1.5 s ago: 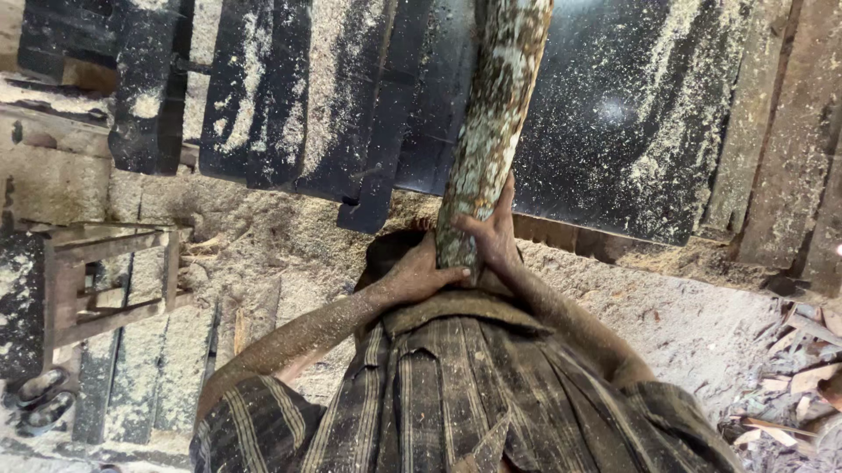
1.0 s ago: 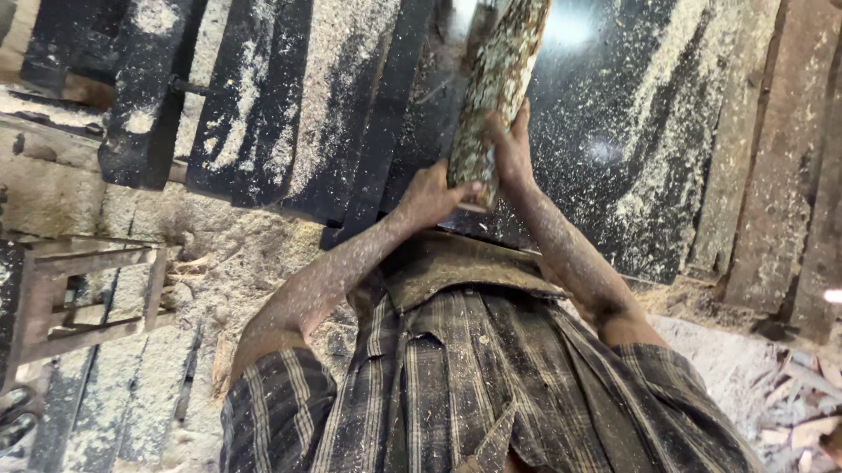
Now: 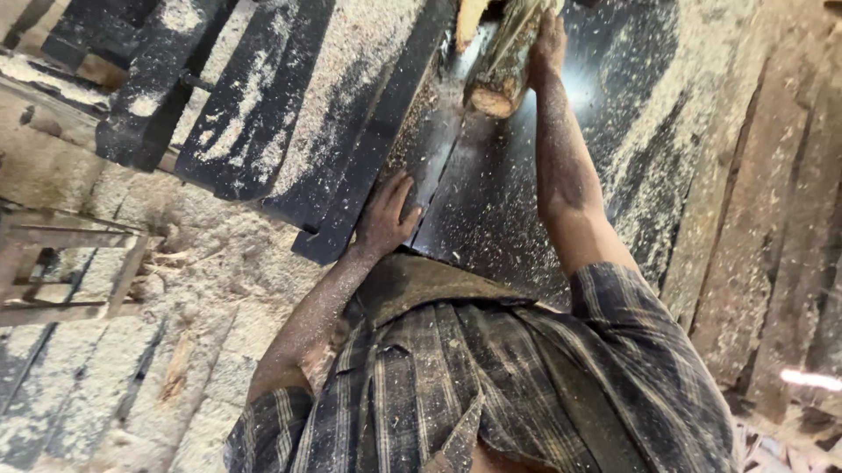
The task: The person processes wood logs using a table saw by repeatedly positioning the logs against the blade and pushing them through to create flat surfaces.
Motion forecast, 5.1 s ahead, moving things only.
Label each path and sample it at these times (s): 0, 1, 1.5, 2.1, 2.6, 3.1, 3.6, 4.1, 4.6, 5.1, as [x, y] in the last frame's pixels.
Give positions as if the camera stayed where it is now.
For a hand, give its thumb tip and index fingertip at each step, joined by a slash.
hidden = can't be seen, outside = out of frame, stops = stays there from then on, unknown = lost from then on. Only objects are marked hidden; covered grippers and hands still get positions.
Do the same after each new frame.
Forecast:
lichen-spotted log: [508, 55] [540, 212] [460, 319] outside outside outside outside [409, 463] [412, 412] [416, 355]
left hand: [418, 211]/[408, 177] [439, 260]/[423, 221] [415, 402]/[421, 366] outside outside outside outside outside outside outside/[357, 413]
right hand: [554, 2]/outside [594, 285]/[581, 279] [437, 371]/[461, 339] outside outside outside outside outside outside [375, 468]/[412, 414]

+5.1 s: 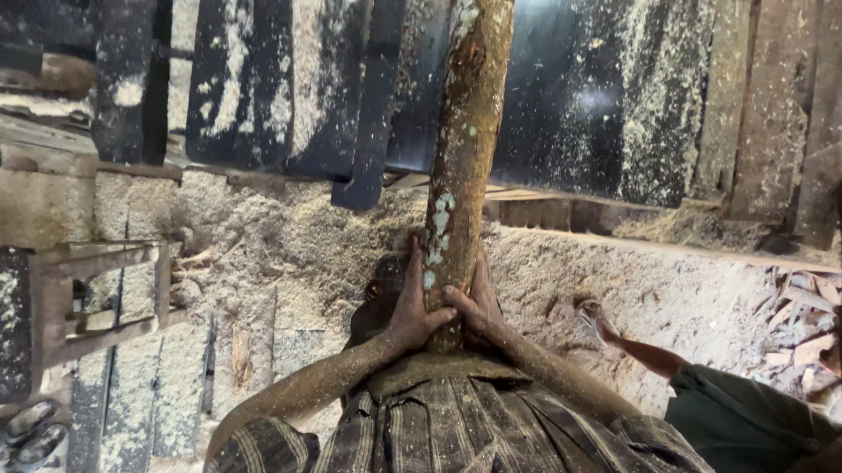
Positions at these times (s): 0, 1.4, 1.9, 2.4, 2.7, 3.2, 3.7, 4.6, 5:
lichen-spotted log: [466, 168] outside [507, 18] [538, 45] [538, 45] [519, 265] [489, 392] [487, 370] [479, 333]
dark guide plate with hooked end: [374, 105] [374, 105] [432, 118] [429, 166] [426, 146] stops
long flat dark metal strip: hidden [332, 43] [373, 114] [371, 142] stops
left hand: [452, 314]/[416, 248] [323, 71]/[260, 45] [370, 256]/[352, 234] [356, 199]/[334, 189] [326, 221]/[320, 215] [490, 357]/[472, 323] outside outside/[436, 453] outside/[429, 422]
right hand: [445, 289]/[470, 244] [466, 46]/[480, 39] [434, 178]/[449, 139] [425, 227]/[446, 170] [440, 106]/[460, 56] [490, 274]/[540, 231] [460, 427]/[492, 370] [451, 400]/[486, 350] [446, 370]/[478, 319]

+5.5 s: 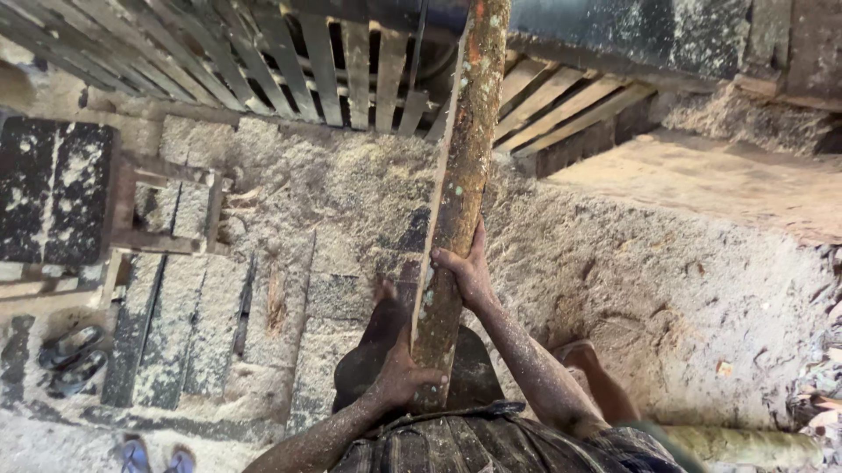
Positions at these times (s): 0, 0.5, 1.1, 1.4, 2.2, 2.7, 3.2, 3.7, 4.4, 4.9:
lichen-spotted log: [458, 204] [461, 146] [433, 63] [418, 38] outside hidden hidden hidden hidden hidden
thick brown log: hidden hidden hidden hidden hidden hidden hidden outside outside [695, 124]
long flat dark metal strip: [420, 46] [420, 46] [420, 46] [420, 46] [420, 46] [379, 25] outside outside stops
left hand: [444, 380]/[425, 324] [450, 324]/[426, 271] [427, 230]/[410, 179] [384, 232]/[375, 190] outside [363, 139]/[358, 147] outside [364, 94]/[305, 56] [678, 261]/[702, 239] [585, 156]/[560, 141]
right hand: [435, 255]/[478, 214] [440, 202]/[473, 164] [426, 225]/[453, 177] [405, 176]/[431, 116] outside [453, 118]/[466, 98] [403, 25]/outside [459, 144]/[467, 119] [818, 313]/[841, 310] [748, 237]/[738, 224]

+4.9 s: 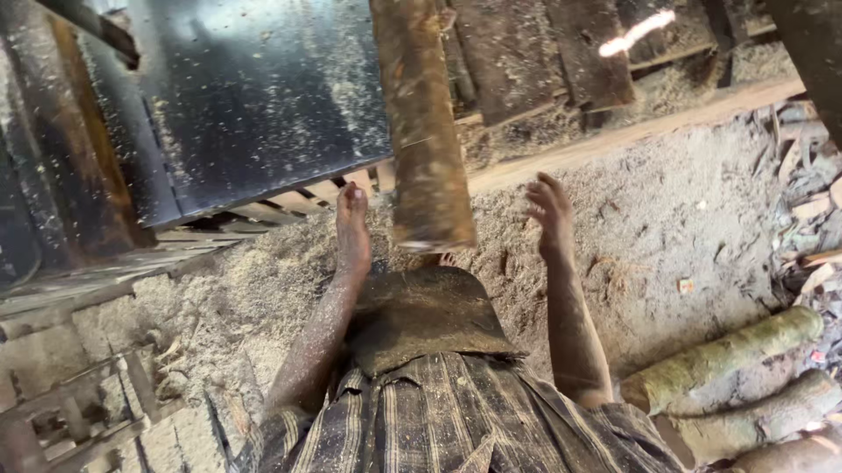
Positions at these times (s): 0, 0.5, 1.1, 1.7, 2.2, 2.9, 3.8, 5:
thick brown log: [421, 125] [411, 89] [335, 152] [323, 280] [348, 377] [347, 356] [326, 331] [240, 226]
left hand: [358, 189]/[349, 179] [404, 154]/[357, 137] [342, 208]/[376, 202] [368, 374]/[367, 340] outside/[403, 462] outside/[402, 444] [385, 465]/[385, 418] [313, 336]/[321, 308]
right hand: [541, 187]/[540, 174] [453, 140]/[431, 147] [369, 214]/[395, 182] [381, 379]/[421, 313] outside/[449, 423] outside/[444, 412] outside/[425, 391] [319, 367]/[347, 275]

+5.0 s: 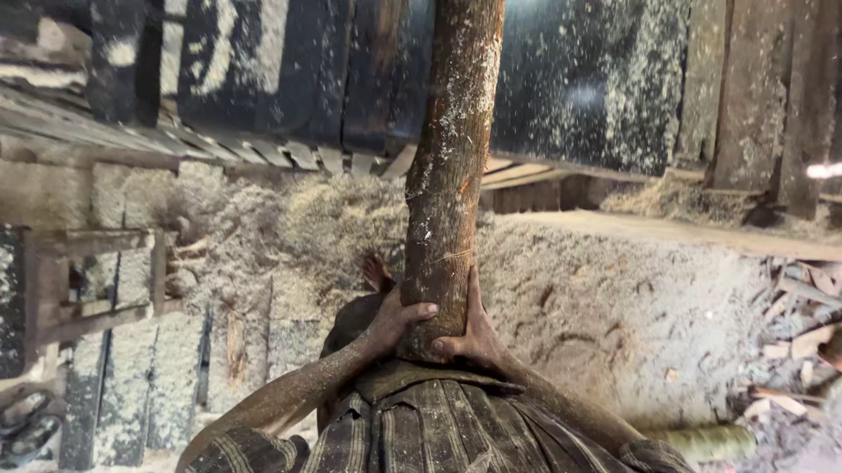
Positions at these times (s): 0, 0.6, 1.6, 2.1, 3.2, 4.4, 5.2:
thick brown log: [451, 177] [453, 88] outside outside [576, 64] [465, 328] [467, 313]
left hand: [432, 309]/[430, 282] [437, 200]/[436, 184] outside outside [419, 158]/[398, 146] outside/[429, 447] [440, 463]/[434, 431]
right hand: [436, 344]/[476, 264] [441, 229]/[483, 165] outside outside [644, 122]/[610, 117] [451, 466]/[491, 402] [450, 445]/[494, 381]

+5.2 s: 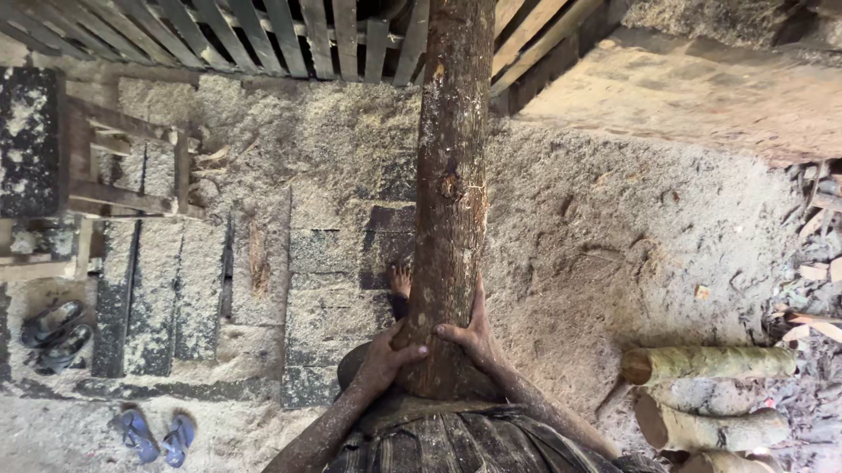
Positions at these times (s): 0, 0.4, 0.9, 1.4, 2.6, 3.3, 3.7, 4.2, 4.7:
thick brown log: [453, 200] [448, 189] [446, 155] [447, 98] outside hidden hidden outside [488, 119]
left hand: [426, 351]/[421, 326] [421, 342]/[407, 315] [414, 308]/[410, 285] [410, 262]/[406, 238] [385, 10]/outside outside [409, 78]/[402, 64] [350, 316]/[321, 335] [394, 289]/[379, 274]
right hand: [436, 332]/[483, 273] [430, 321]/[477, 263] [427, 287]/[473, 236] [424, 239]/[473, 188] [437, 4]/outside outside [494, 35]/[524, 7] [577, 18]/[565, 25] [498, 156]/[465, 147]

